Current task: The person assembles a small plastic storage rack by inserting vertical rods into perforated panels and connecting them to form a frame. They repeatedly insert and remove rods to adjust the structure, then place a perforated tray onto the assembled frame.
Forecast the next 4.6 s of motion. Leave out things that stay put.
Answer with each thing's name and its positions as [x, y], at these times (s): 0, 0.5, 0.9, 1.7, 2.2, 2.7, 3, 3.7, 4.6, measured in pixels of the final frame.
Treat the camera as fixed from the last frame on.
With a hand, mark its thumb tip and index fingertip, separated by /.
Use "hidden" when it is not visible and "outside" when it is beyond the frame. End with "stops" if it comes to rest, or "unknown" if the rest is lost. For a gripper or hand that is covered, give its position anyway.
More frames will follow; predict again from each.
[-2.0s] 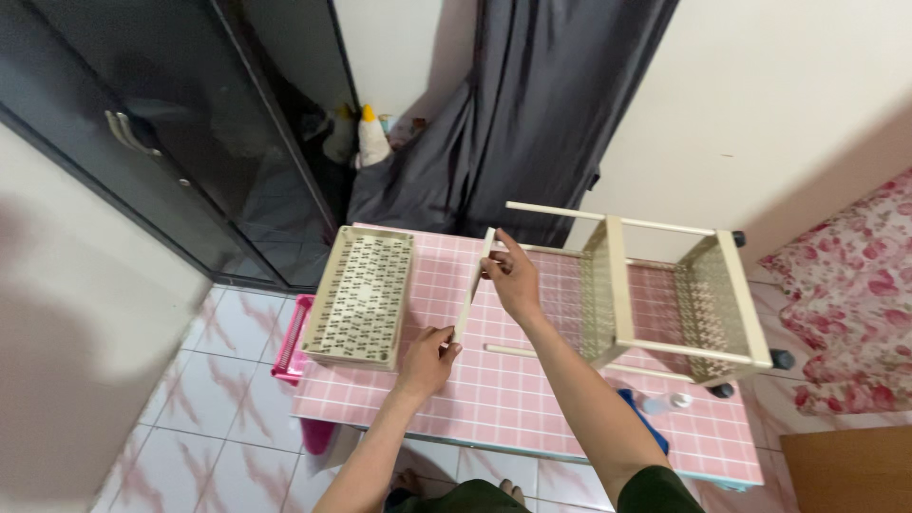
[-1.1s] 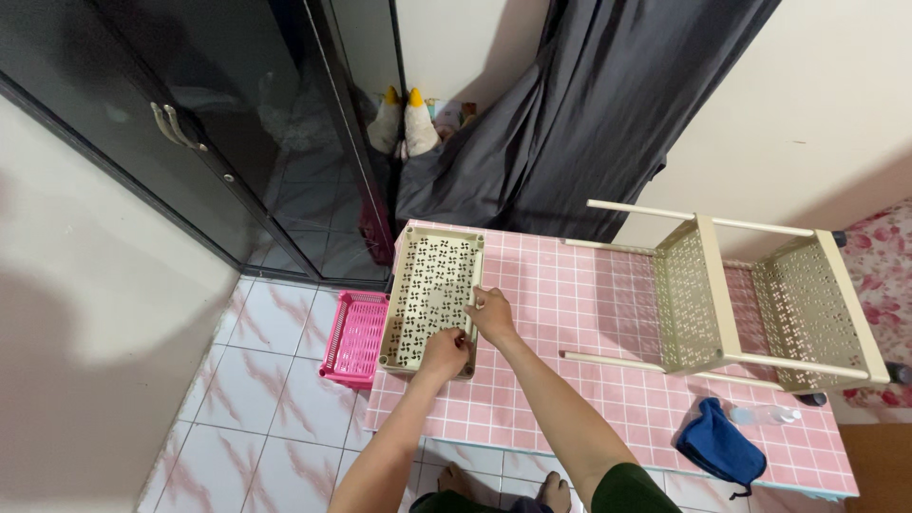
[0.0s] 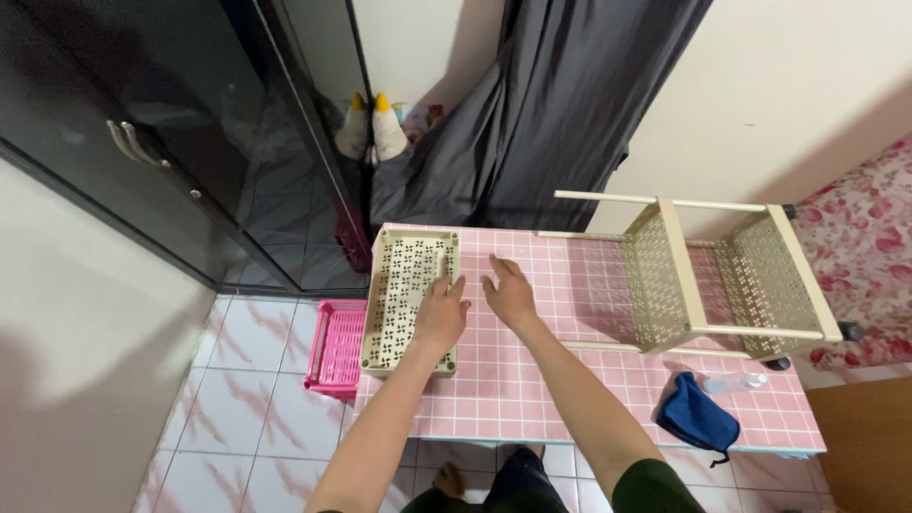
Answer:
cream plastic rod: [606, 197] [606, 197] [606, 197] [594, 209] [596, 211] [592, 212] [583, 210] [600, 243] [437, 278]
left hand: [466, 305]/[461, 279] [532, 252]/[533, 223] [580, 225]/[581, 198] [639, 220]/[642, 213] [644, 216]/[645, 216] [636, 223]/[647, 213] [628, 220]/[639, 209] [607, 238]/[602, 230] [436, 319]/[434, 316]
right hand: [485, 278]/[492, 254] [569, 240]/[581, 215] [630, 219]/[640, 195] [663, 222]/[660, 205] [665, 223]/[661, 207] [663, 224]/[662, 208] [663, 225]/[661, 211] [623, 201]/[619, 203] [465, 300]/[467, 292]

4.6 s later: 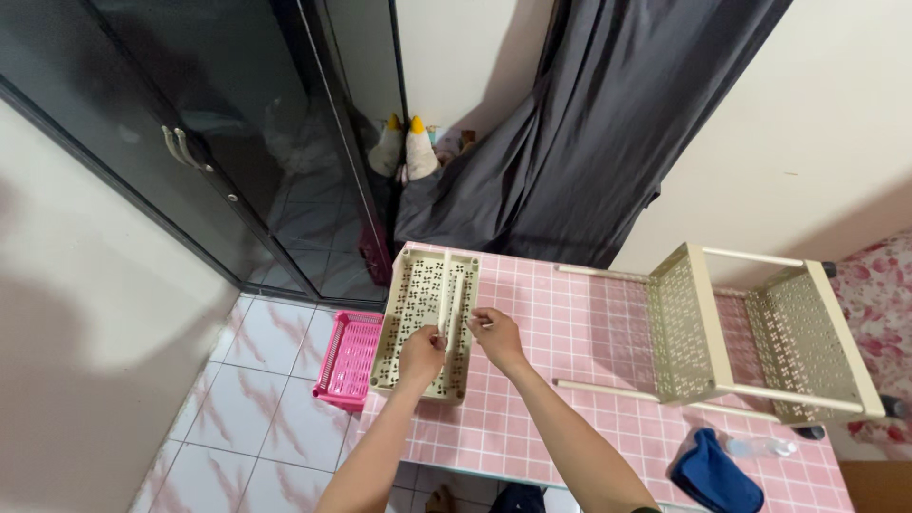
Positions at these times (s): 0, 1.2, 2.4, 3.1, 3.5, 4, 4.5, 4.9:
beige wheeled storage rack: [748, 339] [748, 339] [733, 338] [732, 334] [732, 329] [753, 329] [714, 337] [694, 336]
cream plastic rod: [445, 298] [461, 311] [469, 327] stops
left hand: [439, 339]/[439, 336] [454, 358]/[451, 344] [676, 370]/[655, 355] [684, 393]/[679, 380] [687, 380]/[678, 378] [707, 309]/[703, 292] [665, 285]/[658, 273] [647, 285]/[639, 275]
right hand: [471, 323]/[474, 314] [467, 352]/[478, 335] [812, 377]/[834, 359] [813, 414]/[823, 397] [801, 404]/[811, 402] [854, 344]/[864, 347] [822, 332]/[829, 333] [796, 325]/[812, 328]

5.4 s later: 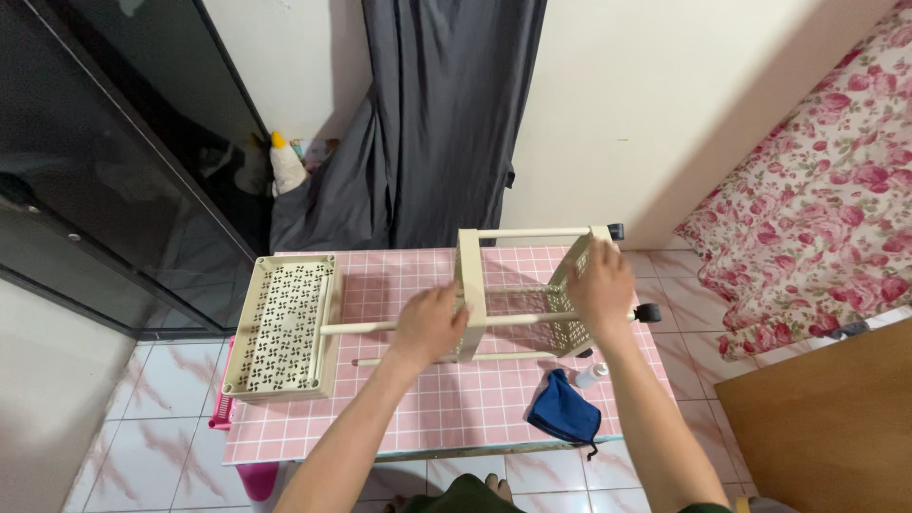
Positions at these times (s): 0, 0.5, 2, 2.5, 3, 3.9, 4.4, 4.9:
cream plastic rod: [388, 326] [392, 327] [418, 323] [370, 349] [319, 306] [326, 318] [317, 321] [331, 325]
left hand: [469, 306]/[458, 283] [462, 332]/[458, 331] [413, 337]/[421, 307] [370, 367]/[363, 351] [319, 343]/[320, 342] [318, 355]/[317, 347] [319, 351]/[310, 346] [361, 348]/[353, 322]
right hand: [571, 262]/[594, 241] [473, 311]/[471, 292] [430, 340]/[436, 316] [367, 319]/[376, 311] [331, 324]/[338, 311] [341, 349]/[347, 338] [347, 344]/[354, 334] [413, 347]/[418, 329]

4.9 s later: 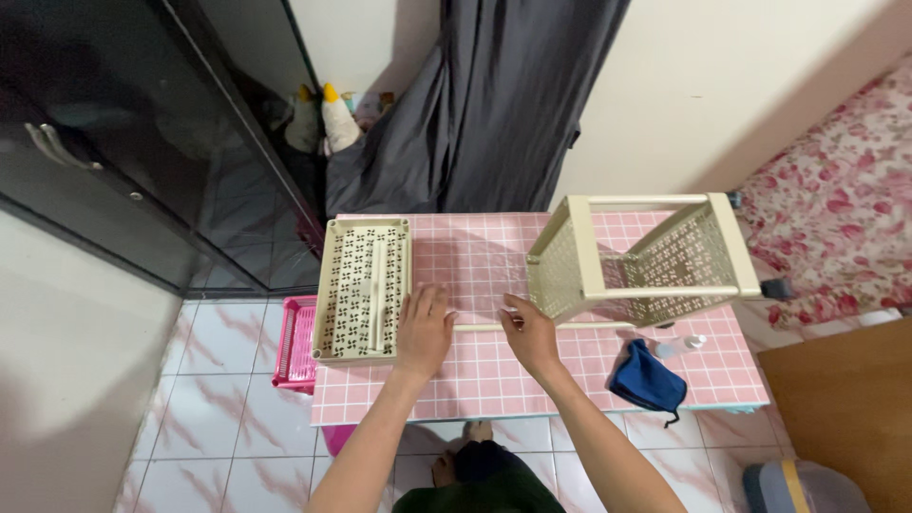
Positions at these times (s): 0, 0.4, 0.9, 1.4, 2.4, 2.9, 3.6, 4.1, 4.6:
beige wheeled storage rack: [634, 262] [634, 262] [640, 262] [632, 255] [618, 249] [607, 251] [614, 249] [633, 242] [617, 252]
left hand: [453, 315]/[445, 288] [515, 331]/[509, 304] [559, 318]/[552, 295] [562, 306]/[559, 305] [554, 217]/[551, 216] [542, 217]/[538, 216] [548, 222]/[531, 212] [556, 305]/[546, 273] [552, 308]/[543, 298]
right hand: [502, 314]/[506, 296] [566, 325]/[572, 313] [694, 317]/[719, 316] [694, 298]/[714, 289] [668, 216]/[683, 210] [651, 215]/[663, 215] [652, 211]/[676, 197] [600, 296]/[608, 266] [566, 303]/[563, 280]

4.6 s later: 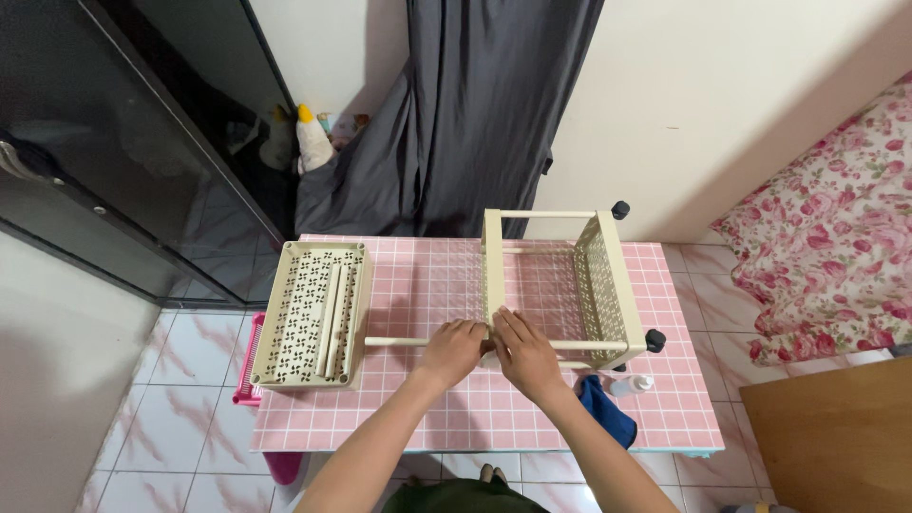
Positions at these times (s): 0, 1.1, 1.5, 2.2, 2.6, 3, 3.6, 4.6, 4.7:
cream plastic rod: [423, 342] [412, 343] [458, 334] [405, 278] [356, 314] [352, 311] [355, 307] [351, 321] [351, 321]
left hand: [488, 343]/[481, 333] [469, 337]/[467, 332] [470, 294]/[474, 285] [407, 323]/[405, 309] [360, 326]/[356, 319] [352, 335]/[347, 326] [353, 336]/[347, 319] [453, 344]/[451, 327] [479, 344]/[476, 325]
right hand: [498, 340]/[496, 316] [497, 345]/[493, 327] [455, 378]/[461, 362] [407, 349]/[412, 350] [348, 351]/[359, 359] [344, 358]/[359, 353] [336, 366]/[358, 351] [477, 341]/[480, 324] [505, 343]/[509, 322]

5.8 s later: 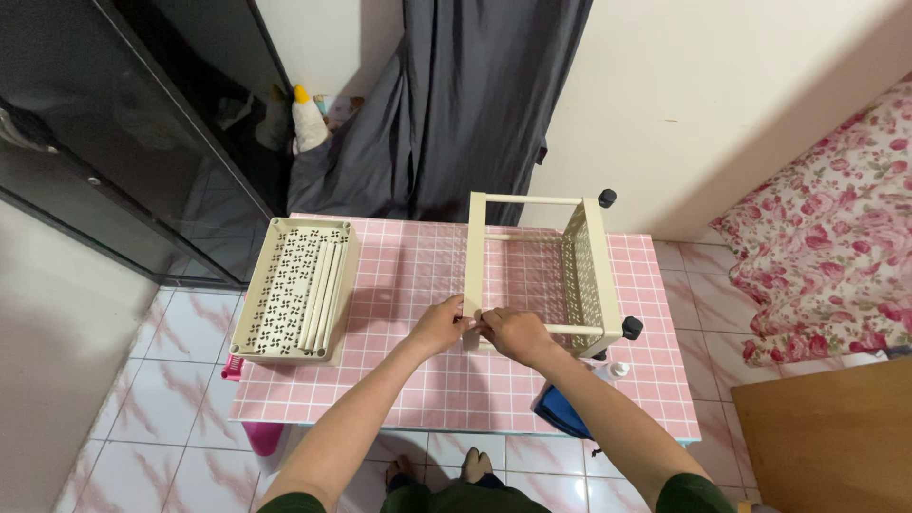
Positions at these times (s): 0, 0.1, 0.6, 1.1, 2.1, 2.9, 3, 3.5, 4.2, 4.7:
beige wheeled storage rack: [536, 274] [536, 273] [534, 273] [532, 269] [498, 288] [502, 282] stops
left hand: [471, 321]/[468, 296] [473, 322]/[467, 296] [475, 335]/[470, 320] [470, 318]/[469, 304] [420, 237]/[427, 238] [423, 256]/[418, 252] [424, 274]/[424, 276] [426, 285]/[423, 282] [449, 289]/[422, 248] [578, 282]/[566, 238]
right hand: [481, 331]/[485, 320] [484, 330]/[490, 315] [591, 347]/[610, 299] [602, 323]/[613, 288] [565, 243]/[574, 236] [505, 284]/[511, 248] [458, 326]/[462, 292] [429, 329]/[438, 321] [534, 298]/[538, 282] [653, 258]/[647, 249]

